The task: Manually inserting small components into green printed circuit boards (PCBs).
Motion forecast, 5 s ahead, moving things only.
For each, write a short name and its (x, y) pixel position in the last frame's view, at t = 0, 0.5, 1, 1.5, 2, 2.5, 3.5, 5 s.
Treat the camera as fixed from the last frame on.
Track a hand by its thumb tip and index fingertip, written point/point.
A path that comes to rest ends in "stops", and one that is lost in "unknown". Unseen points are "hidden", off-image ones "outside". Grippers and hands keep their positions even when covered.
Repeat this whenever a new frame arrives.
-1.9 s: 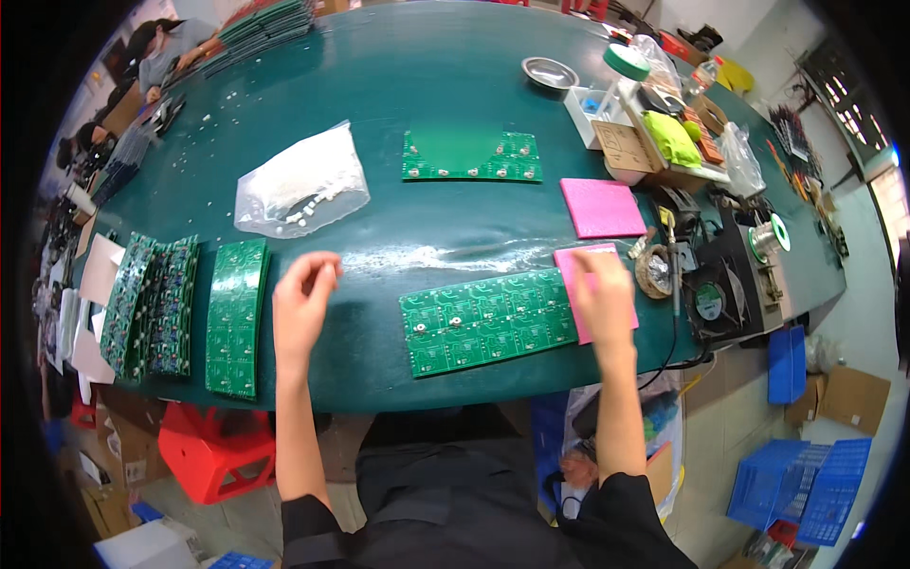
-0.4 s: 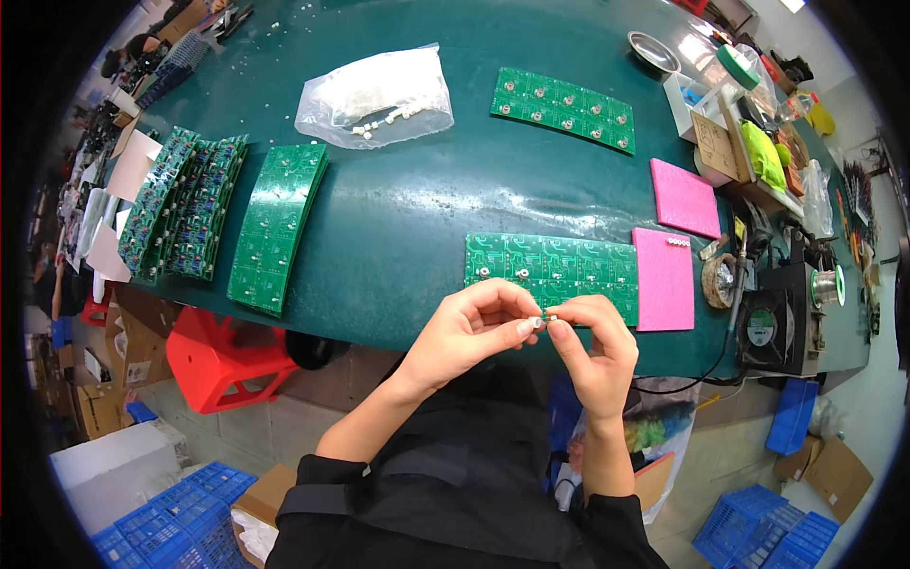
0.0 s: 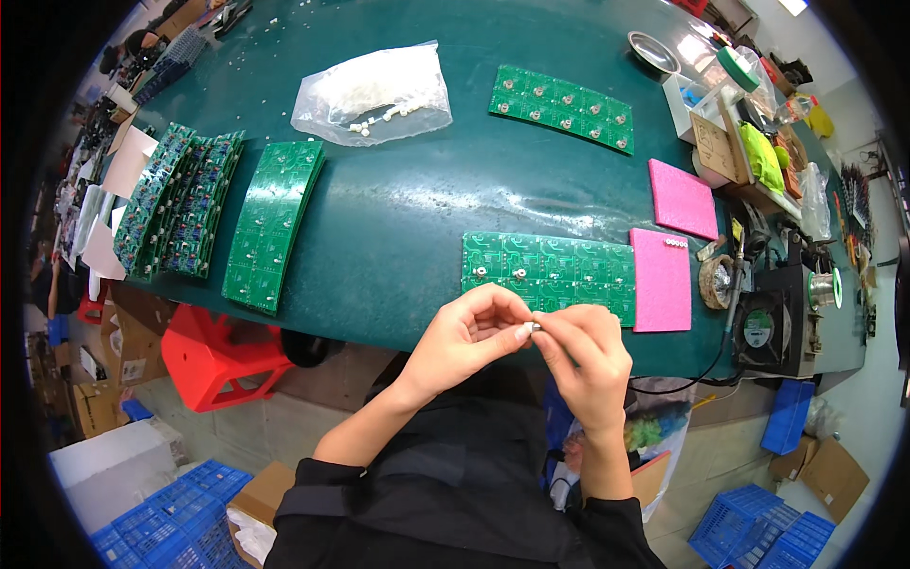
small metal component: (536, 326) (562, 290) (561, 276) stops
small metal component: hidden hidden hidden hidden hidden (675, 246) (571, 333) (605, 276)
small white plastic spacer: hidden hidden hidden hidden (390, 121) (506, 276) (523, 321) hidden
left hand: (525, 330)/(525, 316) (512, 304)/(511, 286) (383, 124)/(384, 112) (373, 123)/(375, 115) (387, 130)/(388, 123) (501, 280)/(506, 267) (517, 320)/(512, 311) (468, 315)/(475, 307)
right hand: (538, 336)/(544, 320) (568, 294)/(572, 285) (569, 278)/(574, 271) (569, 277)/(575, 271) (593, 269)/(595, 255) (674, 252)/(674, 248) (542, 337)/(553, 319) (605, 283)/(612, 277)

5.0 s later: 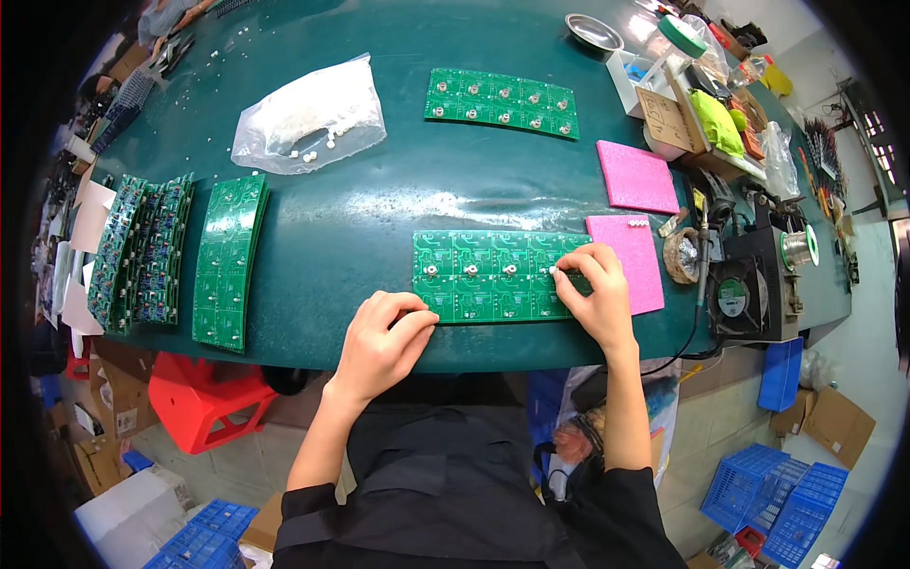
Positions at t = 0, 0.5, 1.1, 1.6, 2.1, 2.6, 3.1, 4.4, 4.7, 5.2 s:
small metal component: hidden hidden (631, 222) (618, 264) (545, 329) (541, 334) (541, 337) (587, 267) (585, 270) (576, 269)
small white plastic spacer: hidden hidden hidden (456, 290) (527, 332) (530, 335) (532, 339) hidden hidden hidden
left hand: (425, 327)/(429, 319) (392, 291)/(396, 281) (324, 142)/(321, 135) (451, 291)/(450, 275) (519, 334)/(523, 321) (522, 338)/(530, 331) (523, 338)/(532, 337) (473, 332)/(483, 328) unknown
right hand: (562, 274)/(569, 267) (553, 277)/(559, 263) (636, 237)/(639, 222) (619, 266)/(621, 259) (545, 334)/(549, 317) (540, 337)/(546, 321) (539, 341)/(548, 324) (591, 272)/(596, 265) (590, 274)/(596, 266) (583, 274)/(588, 261)

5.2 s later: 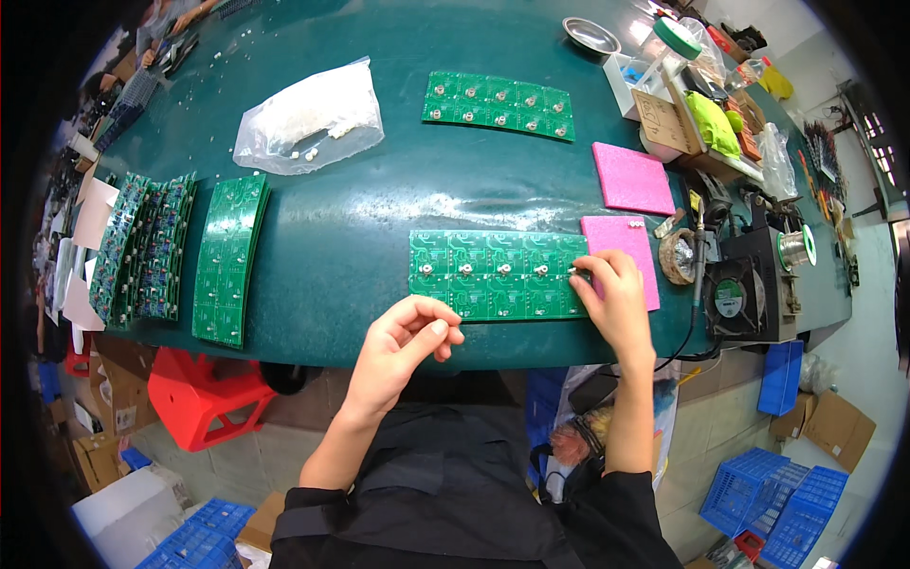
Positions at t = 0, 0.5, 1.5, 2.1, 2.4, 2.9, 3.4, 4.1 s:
small metal component: hidden hidden (465, 345) (440, 316) (441, 315) (438, 315) (434, 314) (431, 316)
left hand: (441, 322)/(452, 319) (323, 149)/(324, 144) (447, 348)/(451, 335) (397, 330)/(397, 318) (402, 332)/(406, 324) (399, 332)/(403, 325) (402, 331)/(406, 324) (320, 153)/(322, 143)
right hand: (580, 277)/(586, 264) (649, 230)/(649, 226) (469, 348)/(478, 333) (455, 324)/(455, 313) (454, 320)/(455, 311) (452, 320)/(454, 311) (448, 319)/(451, 305) (643, 230)/(648, 220)

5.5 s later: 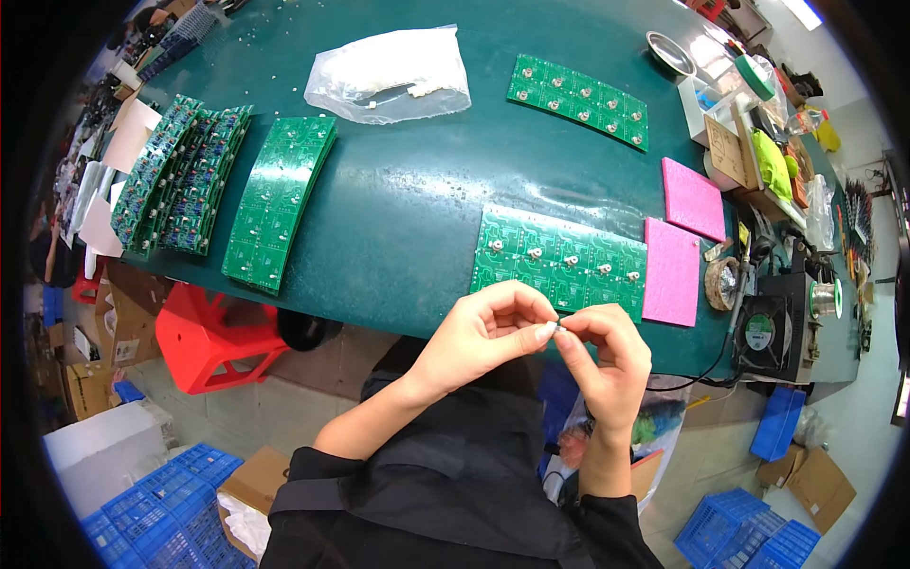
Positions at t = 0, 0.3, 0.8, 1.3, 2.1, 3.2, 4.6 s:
small metal component: (560, 326) (532, 335) (539, 299) (534, 297) stops
small metal component: hidden hidden hidden hidden hidden (581, 323) (574, 304)
small white plastic spacer: (550, 327) (527, 335) hidden hidden hidden hidden hidden
left hand: (546, 330)/(547, 312) (521, 336)/(517, 322) (482, 309)/(484, 305) (480, 311)/(481, 304) (396, 100)/(393, 92) (562, 320)/(566, 307) (486, 302)/(497, 290)
right hand: (560, 334)/(570, 319) (531, 342)/(540, 328) (544, 306)/(553, 298) (544, 304)/(549, 294) (694, 245)/(700, 242) (578, 330)/(588, 315) (577, 312)/(584, 305)

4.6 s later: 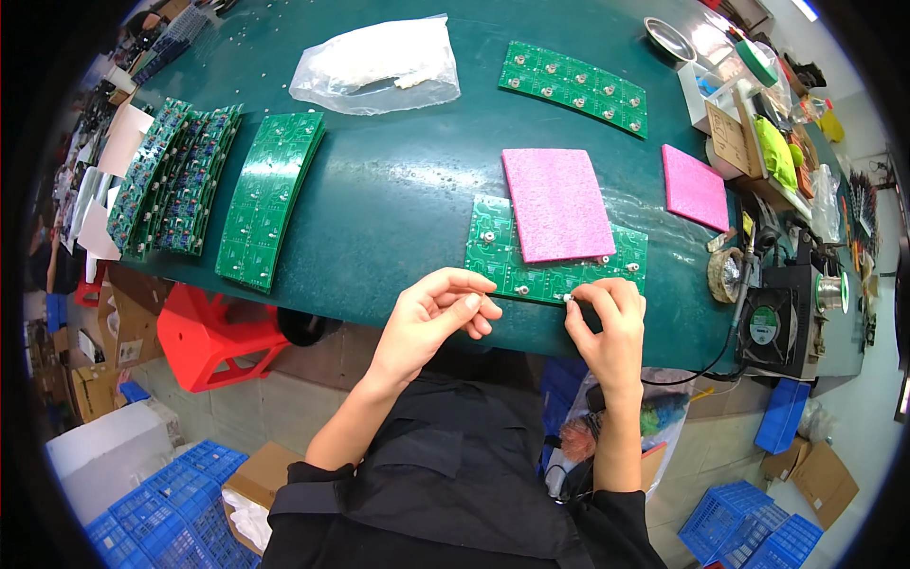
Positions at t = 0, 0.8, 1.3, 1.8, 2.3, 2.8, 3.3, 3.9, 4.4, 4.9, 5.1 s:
pink foam pad: (557, 203) (557, 203) (558, 194) (553, 269) (458, 341) (631, 368) (432, 405) (331, 273) hidden hidden hidden
left hand: (477, 297)/(488, 284) (481, 303)/(483, 294) (467, 307)/(466, 302) (465, 316)/(464, 309) (438, 339)/(432, 335) (400, 89)/(403, 82) (391, 419)/(396, 356) (326, 291)/(326, 289) (279, 253)/(285, 253) (310, 327)/(314, 325) (306, 323)/(310, 320)
right hand: (573, 305)/(580, 298) (583, 296)/(590, 278) (595, 250)/(583, 212) (635, 282)/(627, 260) (531, 360)/(540, 325) (689, 389)/(706, 354) (491, 383)/(493, 349) (461, 378)/(455, 371) (441, 405)/(438, 395) (706, 562)/(722, 549) (714, 556)/(730, 540)

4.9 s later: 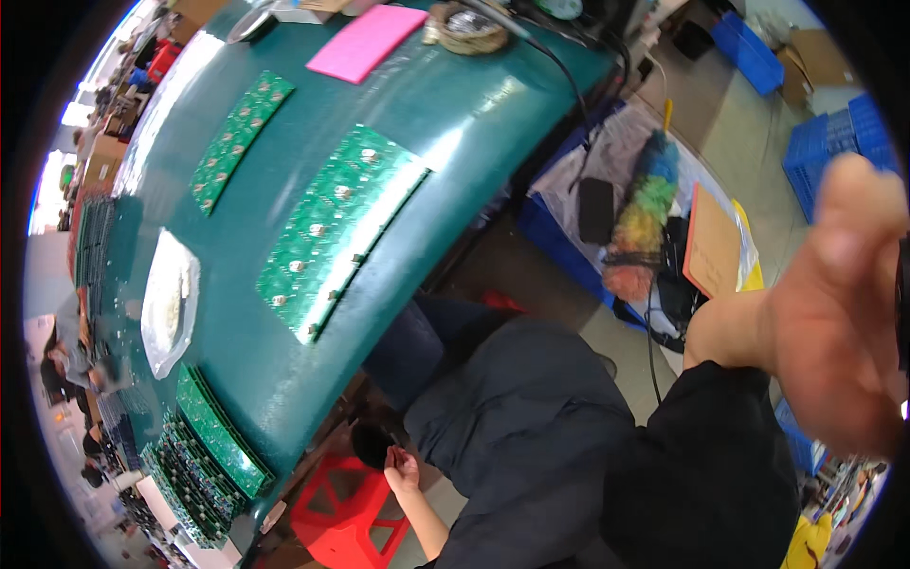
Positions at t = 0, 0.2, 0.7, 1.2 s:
left hand: (384, 449)/(386, 444) (373, 452)/(374, 446) (358, 451)/(359, 443) (374, 442)/(375, 431)
right hand: (848, 315)/(850, 251) (852, 253)/(843, 201) (696, 187)/(695, 178) (702, 285)/(708, 250)

